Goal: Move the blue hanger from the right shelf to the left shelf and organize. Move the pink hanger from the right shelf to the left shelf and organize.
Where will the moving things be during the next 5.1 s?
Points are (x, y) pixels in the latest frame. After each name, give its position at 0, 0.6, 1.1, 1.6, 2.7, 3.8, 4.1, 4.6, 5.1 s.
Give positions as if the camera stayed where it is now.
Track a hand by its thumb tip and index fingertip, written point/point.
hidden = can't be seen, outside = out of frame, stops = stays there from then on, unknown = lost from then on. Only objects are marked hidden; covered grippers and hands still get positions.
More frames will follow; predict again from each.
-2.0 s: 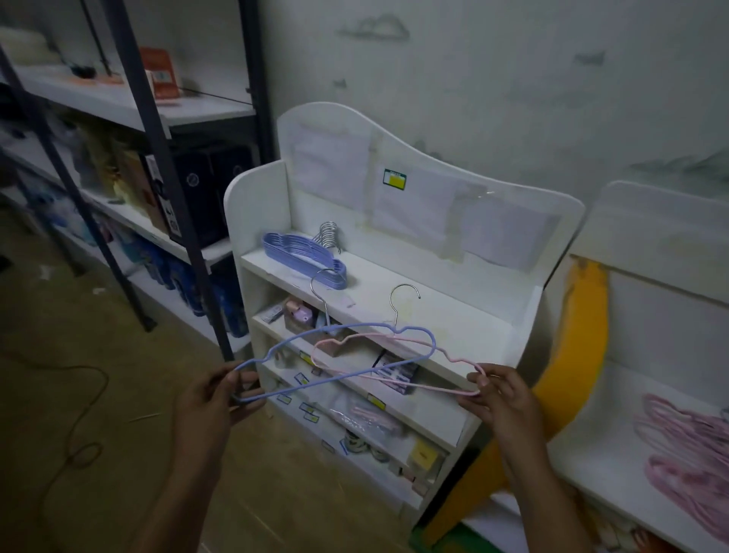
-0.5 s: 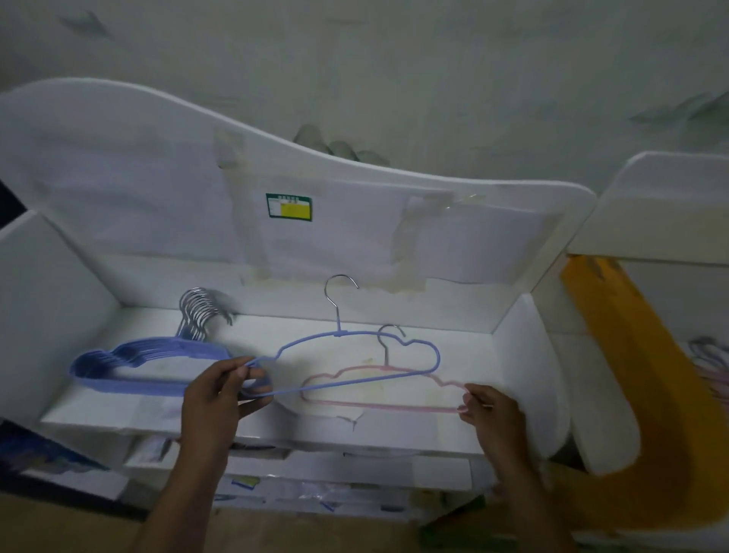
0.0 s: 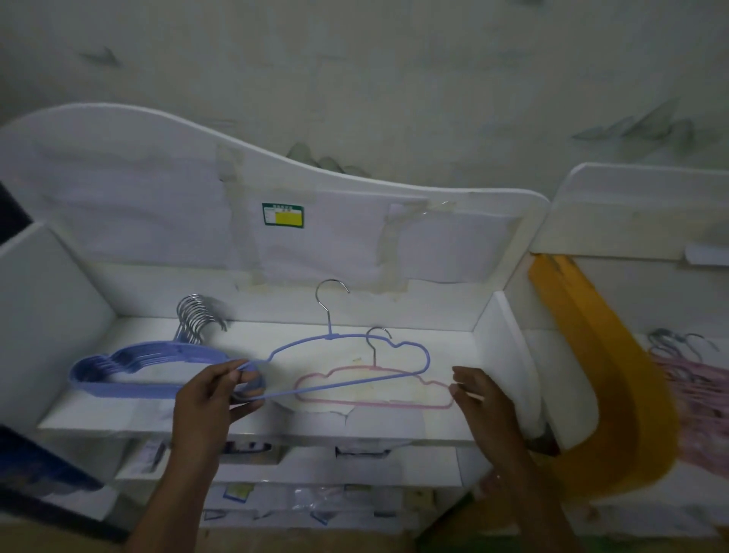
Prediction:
blue hanger: (333, 359) (248, 400) (142, 365) (155, 360) (166, 363) (157, 368) (157, 368) hidden hidden
left hand: (235, 375)/(246, 368) (113, 434)/(133, 420) (17, 380)/(34, 374) (64, 360)/(72, 353) (74, 377)/(108, 354) (201, 401)/(204, 367) (306, 495)/(312, 461) outside/(598, 548) outside
right hand: (454, 389)/(453, 372) (394, 403)/(392, 387) (281, 365)/(283, 350) (252, 364)/(259, 348) (246, 363)/(245, 358) (371, 448)/(391, 422) outside outside outside

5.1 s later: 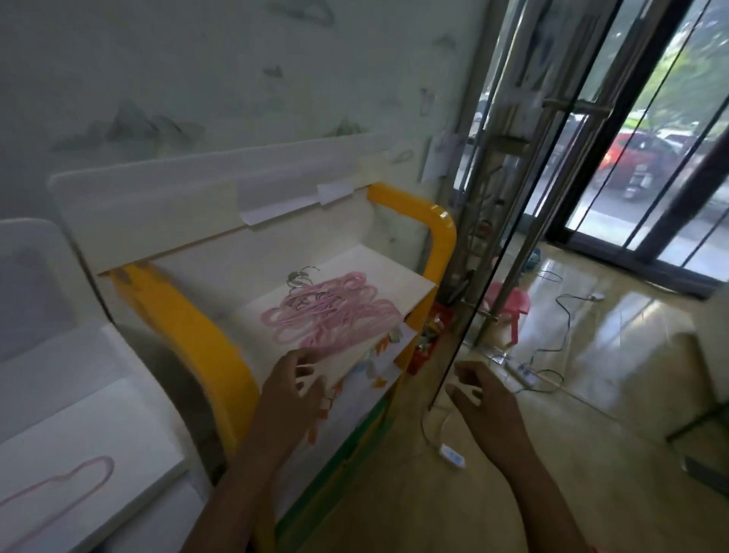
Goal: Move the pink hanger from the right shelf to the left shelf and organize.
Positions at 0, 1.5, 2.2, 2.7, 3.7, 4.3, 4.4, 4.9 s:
pink hanger: hidden (318, 290) (316, 287) (321, 287) (318, 278) (311, 276) (317, 274) (328, 326)
pink hanger: hidden hidden hidden (326, 287) (325, 286) (325, 277) (324, 283) (327, 342)
left hand: (320, 373)/(317, 352) (266, 325)/(252, 318) (266, 315)/(264, 315) (265, 320)/(267, 315) (268, 330)/(268, 322) (255, 333)/(250, 325) (259, 333)/(255, 324) (247, 421)/(246, 404)
right hand: (451, 391)/(455, 368) (365, 287)/(362, 276) (365, 277)/(363, 267) (369, 272)/(365, 265) (362, 276)/(360, 271) (364, 260)/(358, 256) (363, 260)/(357, 257) (366, 295)/(360, 291)

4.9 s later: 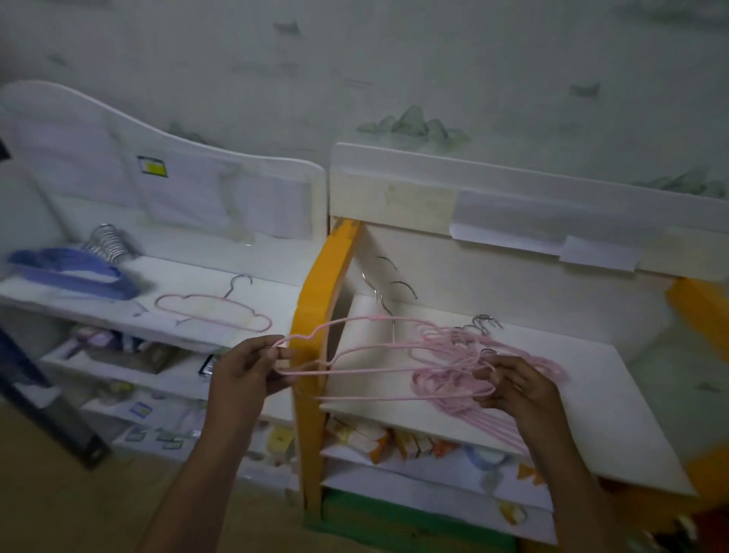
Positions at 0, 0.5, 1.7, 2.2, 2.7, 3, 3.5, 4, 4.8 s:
pink hanger: (376, 345) (141, 391) (81, 297) (165, 278) (200, 294) (216, 307) (229, 320) (233, 325) (235, 329)
pink hanger: (399, 374) (206, 410) (161, 298) (197, 293) (206, 304) (206, 302) (206, 302) (209, 306) (209, 308)
left hand: (272, 352)/(284, 343) outside outside (67, 276)/(78, 272) (117, 275)/(125, 272) (137, 283)/(144, 279) (157, 291)/(162, 287) (172, 290)/(175, 291) (161, 296)/(173, 293)
right hand: (493, 377)/(487, 365) (325, 390)/(313, 383) (224, 295)/(222, 290) (251, 303)/(253, 300) (266, 316)/(266, 310) (274, 309)/(274, 305) (269, 312)/(273, 306) (263, 320)/(259, 316) (263, 318)/(259, 315)

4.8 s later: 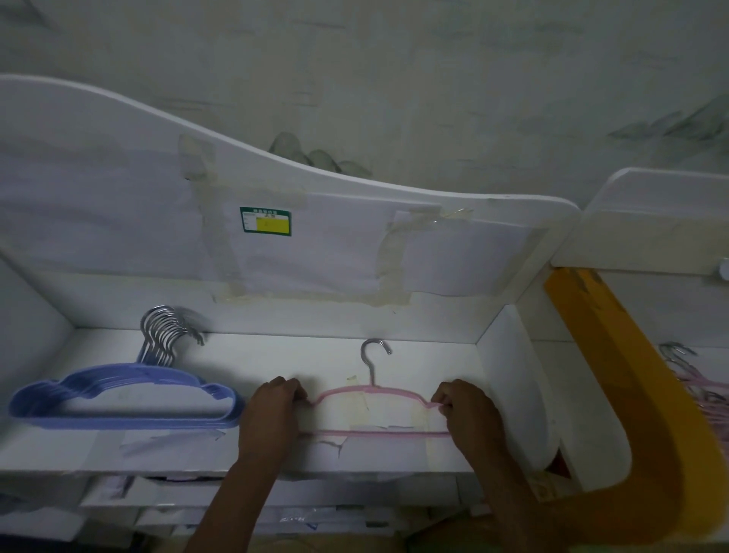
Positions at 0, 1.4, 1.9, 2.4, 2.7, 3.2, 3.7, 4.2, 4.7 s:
left hand: (288, 407)/(303, 397) outside outside outside/(723, 421) (675, 408)/(652, 388) (664, 381)/(655, 382) (691, 405)/(693, 399) (693, 400)/(697, 392) (689, 399)/(697, 392)
right hand: (444, 409)/(437, 406) outside outside outside outside outside outside outside outside

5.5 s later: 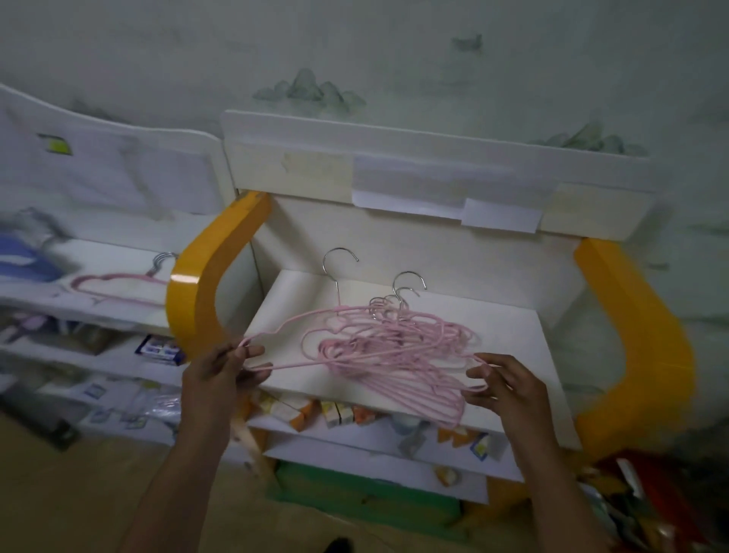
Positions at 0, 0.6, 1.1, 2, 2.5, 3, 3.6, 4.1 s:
pink hanger: (338, 337) (145, 403) outside outside outside (43, 242) (96, 266) (123, 277)
pink hanger: (395, 356) (255, 386) (59, 386) (36, 295) (107, 276) (128, 282) (135, 290) (135, 290)
left hand: (241, 350)/(250, 343) outside/(15, 451) outside outside outside outside (31, 263)/(41, 262) (72, 270)/(72, 269)
right hand: (484, 368)/(477, 360) (354, 379)/(344, 369) (145, 369)/(131, 368) (94, 288)/(85, 281) (153, 272)/(149, 267) (174, 282)/(169, 278) (187, 286)/(184, 282) (181, 285)/(185, 277)

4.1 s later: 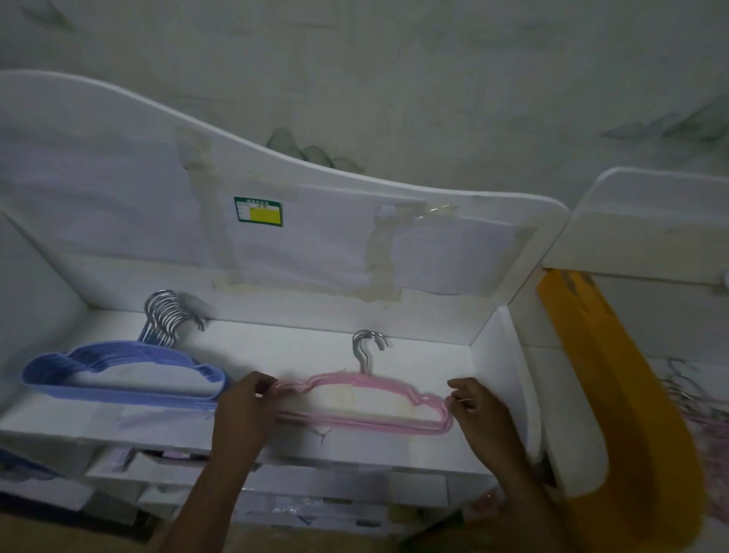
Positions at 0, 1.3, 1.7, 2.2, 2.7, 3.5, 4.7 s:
left hand: (274, 391)/(276, 390) (287, 389)/(293, 385) (293, 384)/(293, 385) (289, 390)/(287, 378) (374, 520)/(370, 481) outside (685, 436)/(666, 421)
right hand: (448, 402)/(446, 387) (424, 411)/(423, 407) (425, 403)/(424, 403) (441, 409)/(443, 393) (563, 546)/(571, 502) outside outside

